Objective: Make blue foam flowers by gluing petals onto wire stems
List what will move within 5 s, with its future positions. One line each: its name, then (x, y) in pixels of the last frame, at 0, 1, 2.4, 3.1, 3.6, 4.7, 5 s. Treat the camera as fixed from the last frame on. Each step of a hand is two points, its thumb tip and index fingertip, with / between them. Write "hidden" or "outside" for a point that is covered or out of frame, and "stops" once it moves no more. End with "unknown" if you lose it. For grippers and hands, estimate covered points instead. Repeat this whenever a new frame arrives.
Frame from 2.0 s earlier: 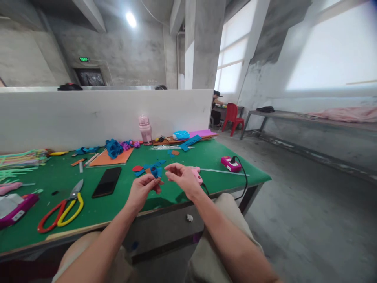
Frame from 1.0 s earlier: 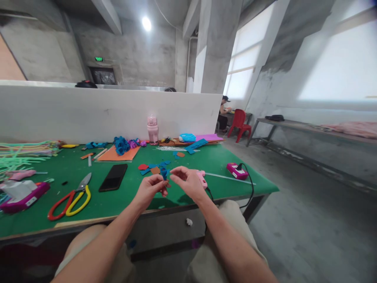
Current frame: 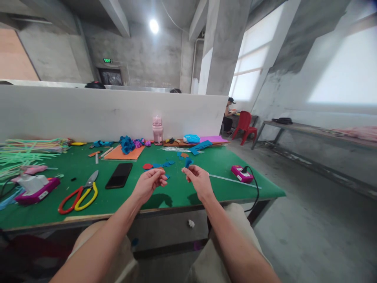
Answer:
blue foam flower on wire stem: (188, 163) (177, 168) (168, 174) (168, 175) stops
left hand: (163, 172)/(165, 174) (167, 176)/(169, 171) (165, 177)/(167, 175) (165, 177)/(168, 176) (166, 177)/(168, 176) (168, 179)/(170, 177) (169, 180)/(171, 177)
right hand: (184, 169)/(186, 171) (176, 176)/(176, 177) (174, 174)/(172, 176) (177, 178)/(171, 176) (176, 177)/(172, 177) (176, 176)/(173, 179) (175, 174)/(175, 178)

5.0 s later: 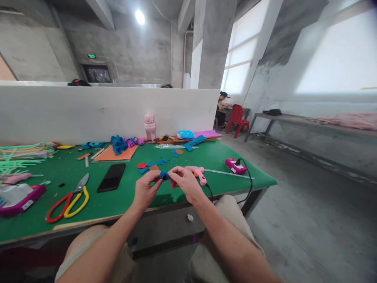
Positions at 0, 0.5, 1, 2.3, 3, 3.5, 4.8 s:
left hand: (162, 179)/(165, 176) (160, 177)/(162, 177) (163, 178)/(163, 177) (166, 179)/(165, 178) (166, 180)/(165, 179) (166, 178)/(165, 180) (170, 185)/(171, 188)
right hand: (168, 172)/(168, 176) (169, 175)/(168, 181) (167, 176)/(166, 178) (168, 173)/(168, 175) (169, 172)/(169, 176) (176, 164)/(171, 172) (177, 177)/(172, 179)

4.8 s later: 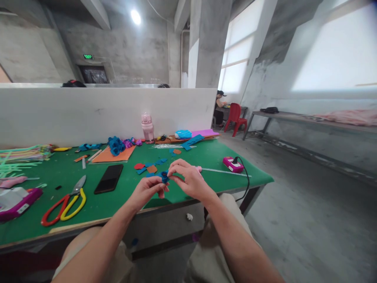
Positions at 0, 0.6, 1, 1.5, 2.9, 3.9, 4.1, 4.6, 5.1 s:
blue foam flower on wire stem: (165, 178) (165, 175) (165, 177) (165, 177) (154, 172) (157, 170) (157, 170) (157, 171) (158, 176)
left hand: (166, 185)/(167, 188) (166, 185)/(167, 190) (166, 185)/(167, 191) (166, 185)/(167, 190) (155, 175)/(156, 175) stops
right hand: (173, 177)/(168, 179) (167, 180)/(168, 178) (167, 181)/(168, 181) (168, 180)/(166, 183) (164, 172)/(163, 177) (161, 176)/(163, 176) (163, 175)/(163, 174) (164, 173)/(163, 173) (168, 170)/(167, 175)

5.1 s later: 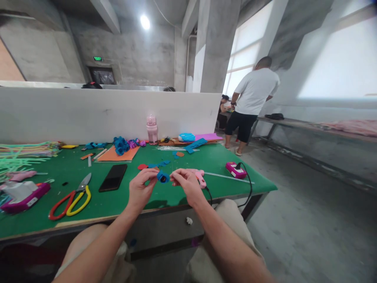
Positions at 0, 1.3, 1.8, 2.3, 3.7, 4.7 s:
blue foam flower on wire stem: (163, 178) (168, 185) (165, 162) (167, 153) (158, 165) (158, 167)
left hand: (159, 178)/(161, 178) outside unknown
right hand: (173, 173)/(172, 177) (165, 194)/(167, 195) (167, 164)/(165, 164) (167, 158)/(168, 162) (165, 158)/(163, 161) (164, 161)/(161, 164)

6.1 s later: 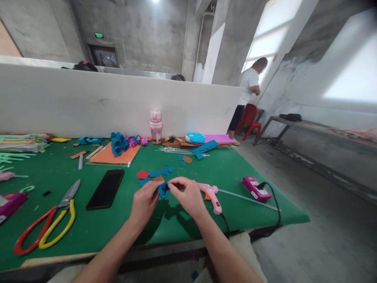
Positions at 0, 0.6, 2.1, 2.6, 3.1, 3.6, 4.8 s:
left hand: (160, 188)/(165, 184) (162, 188)/(165, 185) (160, 187)/(163, 185) (160, 189)/(165, 192) (162, 189)/(164, 196) (162, 189)/(166, 195) (161, 188)/(166, 187)

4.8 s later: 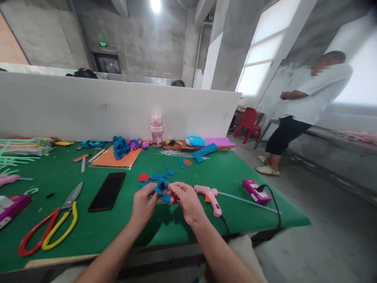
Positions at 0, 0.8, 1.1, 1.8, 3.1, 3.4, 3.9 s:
blue foam flower on wire stem: (161, 186) (164, 187) (163, 183) (164, 191) (166, 183) (166, 185) (169, 189)
left hand: (162, 189)/(166, 189) (161, 190)/(165, 186) (163, 189)/(166, 193) (161, 190)/(166, 185) (171, 194)/(166, 205) (172, 196)/(167, 205) (172, 198)/(165, 210)
right hand: (170, 184)/(167, 190) (169, 190)/(168, 193) (168, 189)/(167, 190) (169, 192)/(169, 194) (175, 189)/(172, 188) (176, 189)/(172, 188) (180, 193)/(176, 192)

